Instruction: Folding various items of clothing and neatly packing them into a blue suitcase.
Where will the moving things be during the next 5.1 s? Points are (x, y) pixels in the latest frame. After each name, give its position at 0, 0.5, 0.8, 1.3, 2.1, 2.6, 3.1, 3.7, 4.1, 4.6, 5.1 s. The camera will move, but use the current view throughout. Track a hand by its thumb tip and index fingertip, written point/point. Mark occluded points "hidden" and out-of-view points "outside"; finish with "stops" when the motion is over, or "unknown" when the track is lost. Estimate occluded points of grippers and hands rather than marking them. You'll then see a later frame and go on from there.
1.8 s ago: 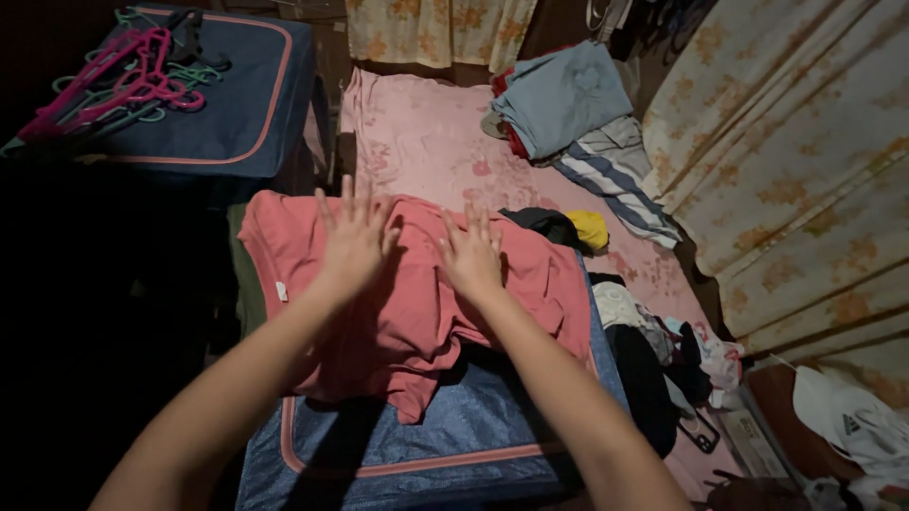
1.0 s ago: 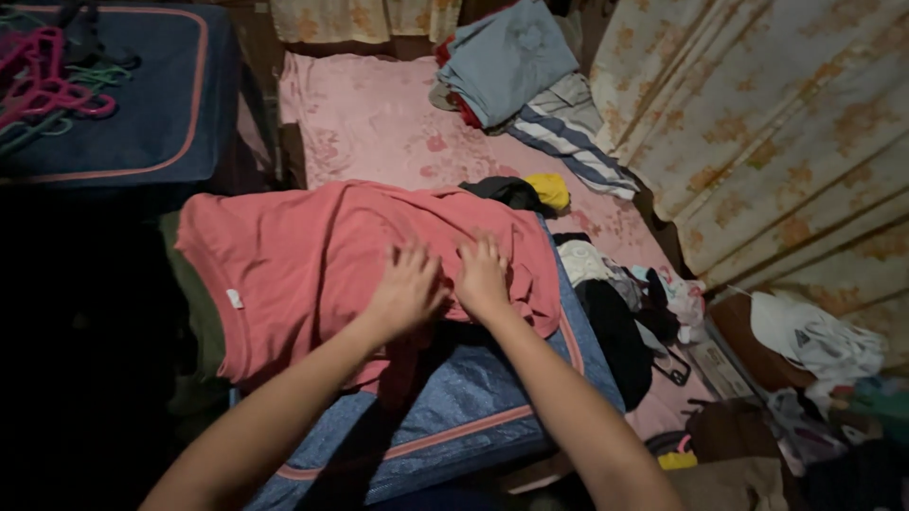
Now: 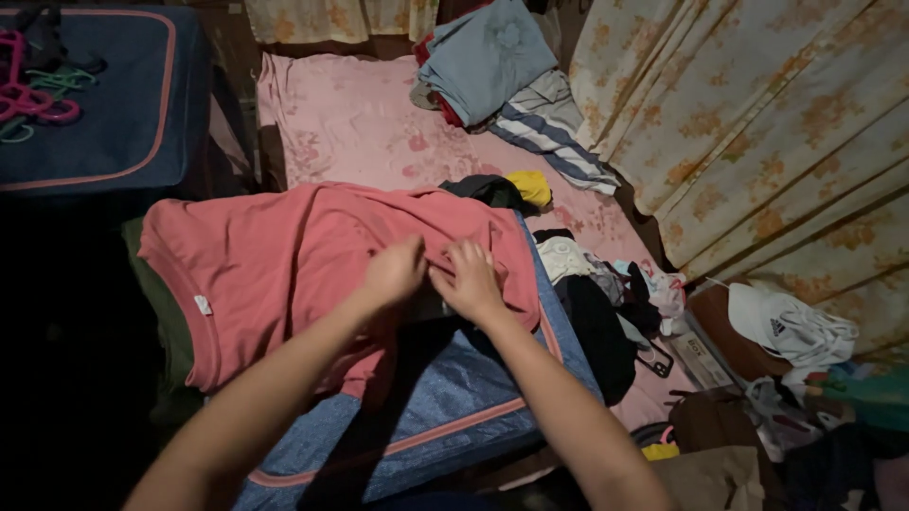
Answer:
coral pink t-shirt: (334, 273) (327, 261) (324, 254) (338, 252) (341, 228) (342, 234) (343, 233) (337, 228) (332, 229) (334, 230) (345, 211)
left hand: (422, 255)/(417, 246) (426, 261)/(415, 241) (409, 243)/(401, 229) (327, 270)/(315, 254) (246, 161)/(271, 170) (322, 224)/(296, 201) (355, 254)/(323, 205) (300, 242)/(280, 229) (206, 230)/(223, 228) (210, 245)/(221, 262) (196, 219)/(176, 194)
right hand: (435, 271)/(446, 251) (497, 224)/(490, 208) (487, 195)/(478, 191) (505, 181)/(497, 174) (492, 187)/(488, 193) (464, 245)/(468, 244) (463, 203)/(454, 203) (478, 215)/(478, 215) (481, 225)/(478, 228) (467, 218)/(475, 224) (495, 188)/(492, 190)

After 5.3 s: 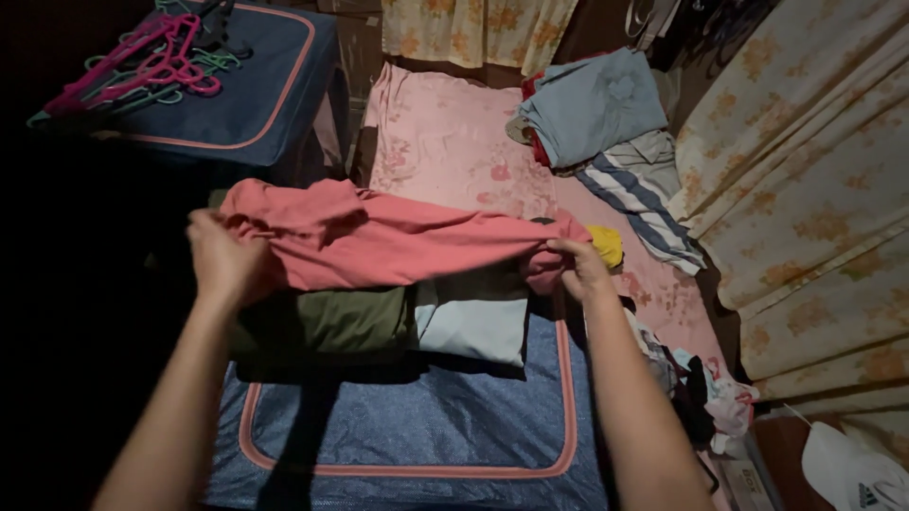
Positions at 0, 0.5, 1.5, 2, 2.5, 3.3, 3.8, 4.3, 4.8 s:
coral pink t-shirt: (395, 238) (390, 244) (395, 159) (401, 255) (402, 257) (419, 252) (413, 217) (398, 269) (420, 264)
left hand: (258, 233)/(215, 213) (272, 243)/(271, 236) (145, 66)/(149, 50) (235, 225)/(234, 206) (241, 245)/(234, 236) (270, 187)/(281, 203) (199, 164)/(197, 187) (222, 283)/(215, 296) (362, 255)/(342, 221)
right hand: (552, 242)/(549, 242) (521, 282)/(526, 284) (625, 188)/(601, 180) (567, 230)/(549, 238) (556, 260)/(548, 263) (563, 251)/(552, 252) (599, 232)/(583, 233) (573, 268)/(567, 278) (590, 268)/(588, 281)

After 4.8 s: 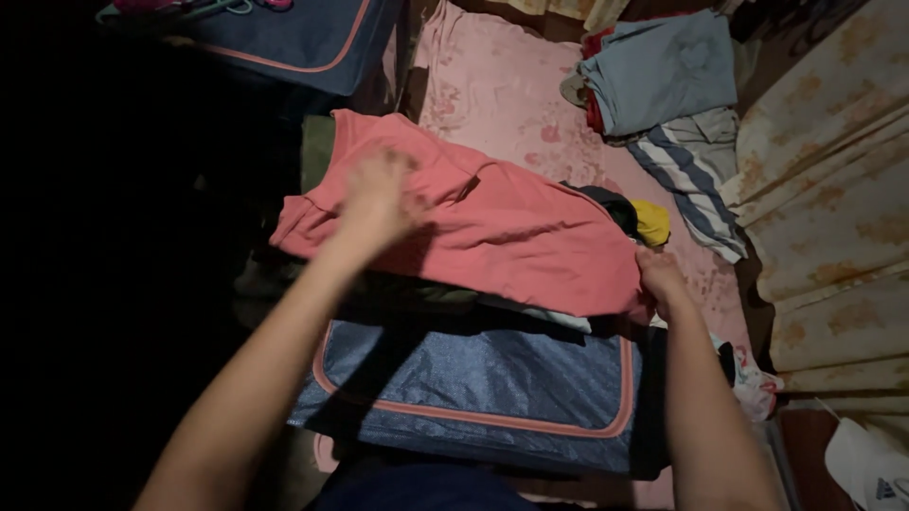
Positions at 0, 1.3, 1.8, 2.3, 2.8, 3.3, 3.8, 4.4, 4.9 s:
coral pink t-shirt: (462, 220) (445, 218) (434, 223) (429, 219) (432, 222) (432, 221) (443, 225) (462, 226) (470, 221)
left hand: (423, 201)/(409, 162) (495, 224)/(491, 216) (474, 229)/(459, 225) (454, 217)/(440, 213) (458, 214)/(442, 204) (448, 216)/(432, 206) (454, 199)/(454, 172) (352, 153)/(339, 133) (329, 143)/(331, 142)
right hand: (639, 246)/(633, 258) (655, 255)/(649, 238) (649, 275)/(630, 262) (613, 304)/(614, 303) (613, 287)/(626, 278) (573, 261)/(572, 250) (586, 249)/(592, 236) (452, 190)/(452, 181) (375, 192)/(360, 171)

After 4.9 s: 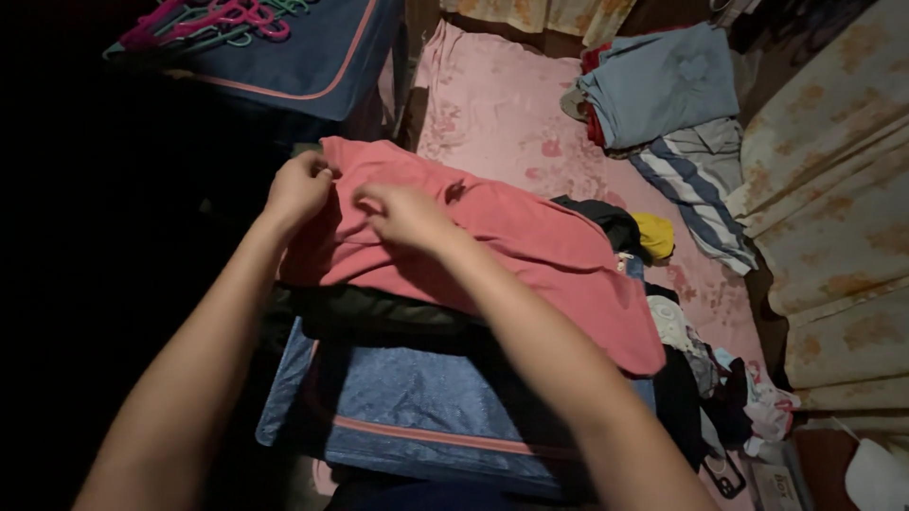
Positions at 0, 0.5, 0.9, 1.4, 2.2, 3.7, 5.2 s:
coral pink t-shirt: (469, 244) (469, 246) (469, 244) (471, 250) (476, 254) (465, 254) (439, 252)
left hand: (328, 169)/(332, 167) (325, 170)/(332, 178) (340, 224)/(340, 225) (312, 269)/(313, 266) (393, 169)/(364, 163) (339, 189)/(328, 180) (510, 256)/(510, 239)
right hand: (371, 217)/(357, 196) (337, 200)/(334, 179) (343, 235)/(348, 214) (358, 271)/(351, 259) (459, 188)/(466, 211) (460, 222)/(457, 233) (572, 287)/(565, 268)

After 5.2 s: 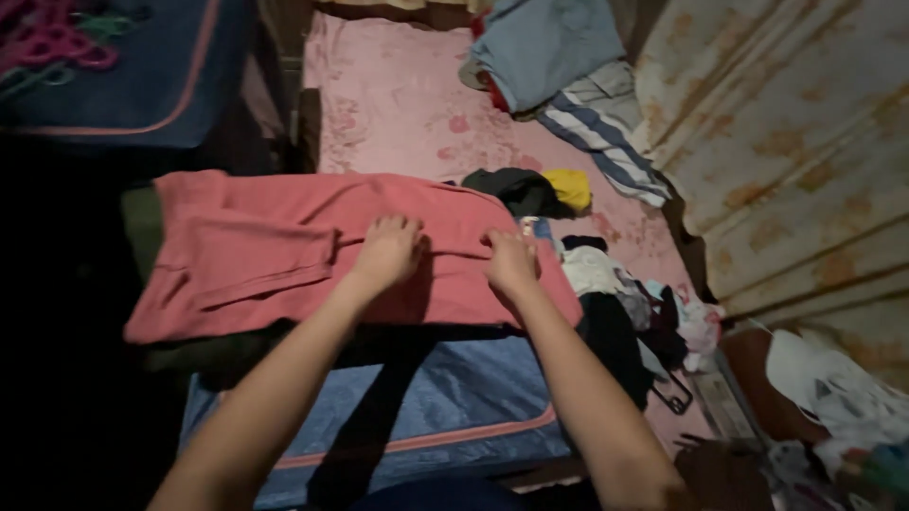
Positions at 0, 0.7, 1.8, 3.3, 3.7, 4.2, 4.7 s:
coral pink t-shirt: (355, 255) (345, 263) (350, 269) (352, 265) (347, 263) (372, 259) (367, 272)
left hand: (425, 243)/(421, 225) (434, 254)/(419, 256) (429, 288)/(425, 275) (473, 216)/(467, 179) (479, 224)/(472, 188) (478, 217)/(471, 182) (460, 207)/(462, 197)
right hand: (496, 258)/(486, 241) (540, 280)/(538, 266) (572, 297)/(561, 291) (508, 235)/(511, 210) (512, 236)/(515, 233) (593, 197)/(604, 191) (594, 216)/(598, 213)

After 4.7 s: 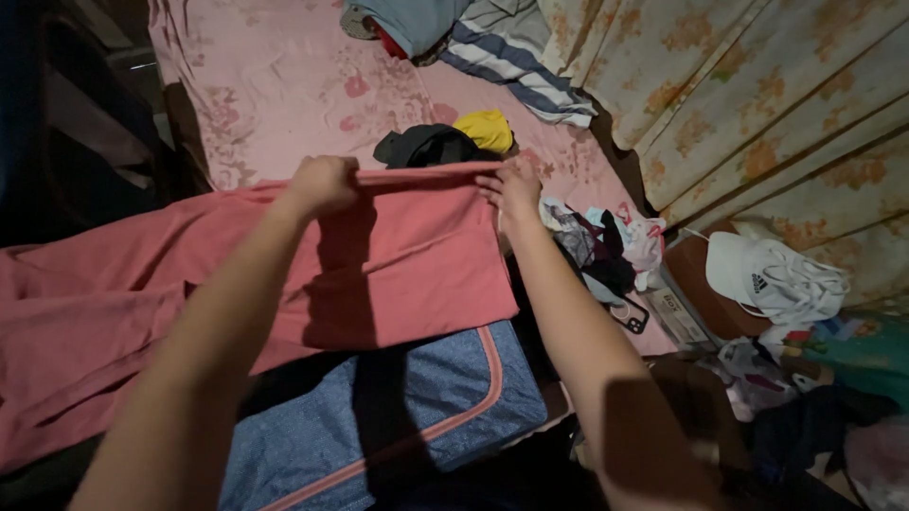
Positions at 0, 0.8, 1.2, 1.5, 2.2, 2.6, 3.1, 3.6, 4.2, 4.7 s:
coral pink t-shirt: (256, 291) (243, 291) (245, 288) (246, 295) (231, 298) (233, 284) (227, 274) (239, 268) (217, 278) (223, 274)
left hand: (348, 190)/(350, 177) (285, 177)/(279, 167) (281, 151)/(273, 142) (302, 178)/(287, 169) (322, 243)/(308, 237) (288, 304)/(276, 287) (232, 305)/(233, 282) (271, 294)/(260, 288) (281, 302)/(289, 297) (281, 325)/(297, 318)
right hand: (500, 168)/(503, 163) (483, 186)/(478, 176) (469, 210)/(471, 222) (471, 213)/(476, 212) (457, 243)/(446, 227) (463, 239)/(472, 227) (477, 228)/(478, 224) (496, 216)/(504, 208) (476, 248)/(473, 250) (495, 280)/(496, 280)

